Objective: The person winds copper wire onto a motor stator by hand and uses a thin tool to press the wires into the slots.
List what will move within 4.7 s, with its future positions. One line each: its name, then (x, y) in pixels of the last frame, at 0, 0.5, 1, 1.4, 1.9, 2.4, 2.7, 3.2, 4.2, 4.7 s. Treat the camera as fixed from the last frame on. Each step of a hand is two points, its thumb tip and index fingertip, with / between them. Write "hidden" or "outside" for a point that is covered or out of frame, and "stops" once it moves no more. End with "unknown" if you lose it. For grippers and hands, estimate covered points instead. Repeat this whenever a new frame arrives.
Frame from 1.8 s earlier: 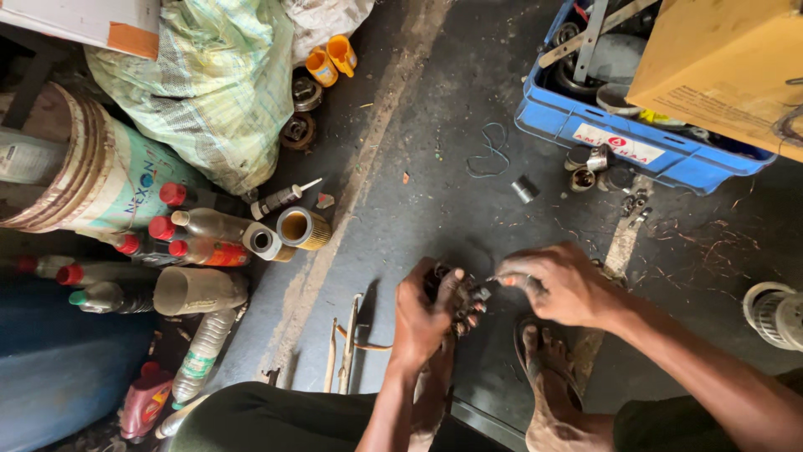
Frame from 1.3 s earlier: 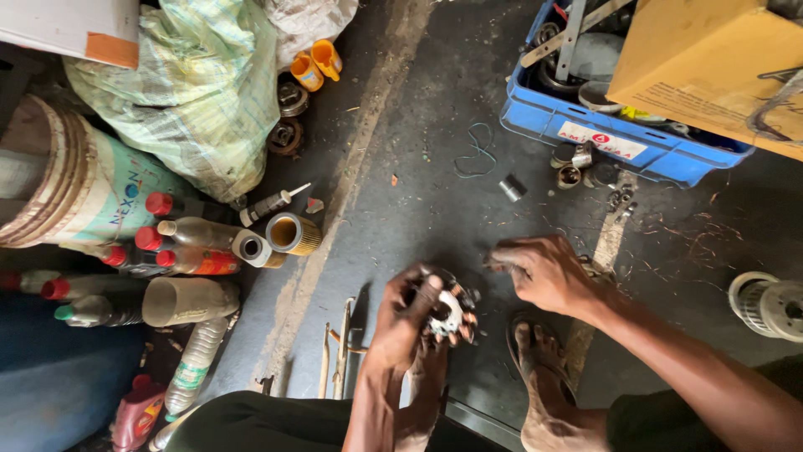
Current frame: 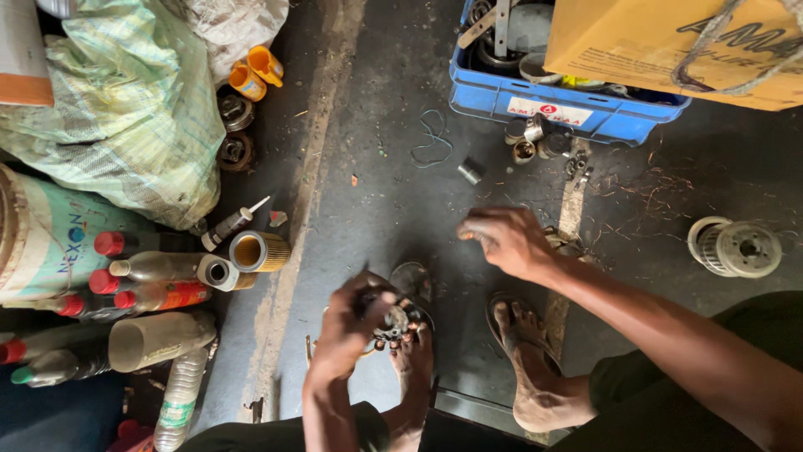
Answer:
motor stator with copper coils: (385, 320) (347, 284) (368, 311) (371, 300) (402, 307) (398, 285) (400, 296) (416, 305) (366, 285) (391, 287)
thin copper wire strand: hidden (418, 261) (420, 263) (421, 265) (423, 268) (433, 251) (440, 242) (444, 208) (437, 211) hidden
left hand: (393, 294)/(388, 299) (326, 267)/(334, 272) (360, 276)/(366, 282) (363, 270)/(367, 279) (407, 282)/(409, 281) (391, 262)/(393, 265) (396, 267)/(402, 276) (419, 288)/(415, 279) (351, 264)/(360, 266) (378, 267)/(382, 267)
right hand: (480, 231)/(463, 231) (470, 261)/(448, 261) (488, 234)/(472, 230) (473, 230)/(461, 221) (442, 271)/(426, 263) (445, 261)/(441, 261) (445, 264)/(440, 257) (449, 243)/(443, 235) (450, 234)/(448, 228) (452, 207)/(444, 208)

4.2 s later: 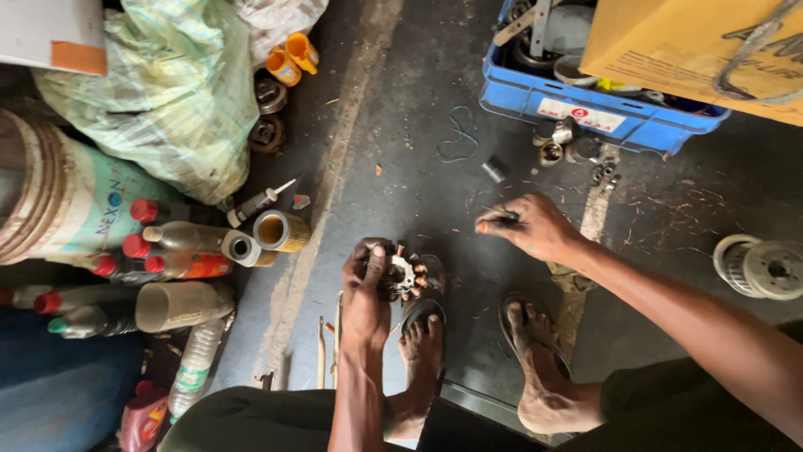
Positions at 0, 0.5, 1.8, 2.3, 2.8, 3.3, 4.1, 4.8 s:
motor stator with copper coils: (398, 272) (421, 277) (416, 282) (434, 300) (425, 287) (430, 309) (424, 305) (400, 279)
thin copper wire strand: (472, 207) hidden (454, 255) (480, 207) (466, 241) (475, 222) (494, 203) (501, 196)
left hand: (385, 250)/(394, 253) (410, 256)/(413, 257) (407, 254)/(412, 261) (442, 282)/(439, 272) (427, 271)/(423, 266) (439, 285)/(436, 285) (433, 291)/(431, 284) (393, 250)/(403, 259)
right hand: (483, 231)/(481, 226) (489, 204)/(481, 204) (477, 261)/(464, 256) (489, 232)/(482, 230) (506, 211)/(494, 207) (504, 217)/(496, 211) (531, 204)/(521, 198) (540, 187)/(532, 186)

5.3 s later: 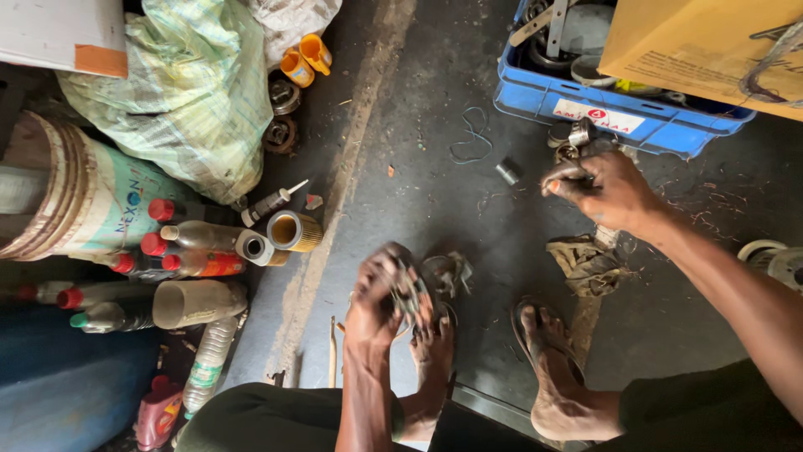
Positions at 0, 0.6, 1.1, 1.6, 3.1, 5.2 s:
motor stator with copper coils: (408, 291) (402, 289) (418, 276) (418, 272) (426, 283) hidden
left hand: (397, 262)/(412, 269) (396, 257)/(405, 268) (411, 250)/(413, 258) (413, 249)/(404, 254) (418, 278)/(412, 264) (377, 317)/(370, 309)
right hand: (555, 193)/(545, 187) (576, 181)/(565, 165) (533, 197)/(521, 183) (556, 151)/(544, 142) (478, 292)/(484, 285) unknown

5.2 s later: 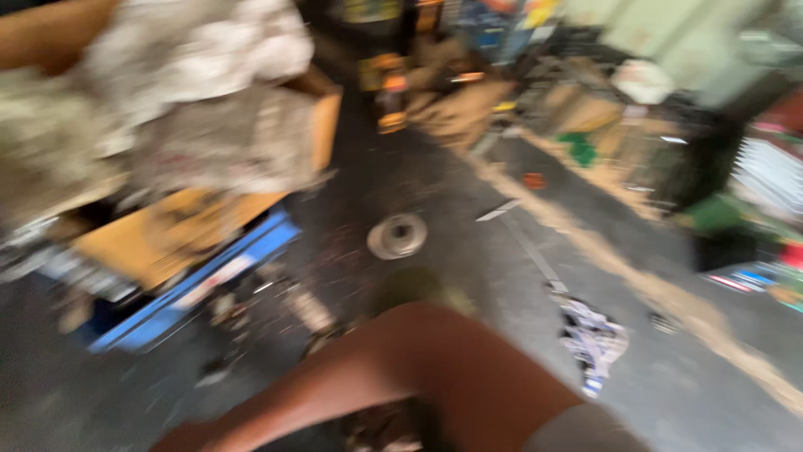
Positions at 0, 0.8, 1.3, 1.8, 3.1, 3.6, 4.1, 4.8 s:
motor stator with copper coils: hidden (380, 336) (368, 357) (318, 343) (360, 365) (367, 365) (376, 363) (367, 370)
thin copper wire strand: hidden hidden (417, 260) (381, 279) (379, 325) (388, 310) (396, 297) (401, 290)
left hand: (324, 384)/(317, 378) (377, 324)/(376, 315) (365, 346)/(357, 333) (305, 323)/(310, 326) (358, 346)/(360, 337) (372, 351)/(371, 343) (374, 347)/(370, 337) (366, 345)/(364, 337)

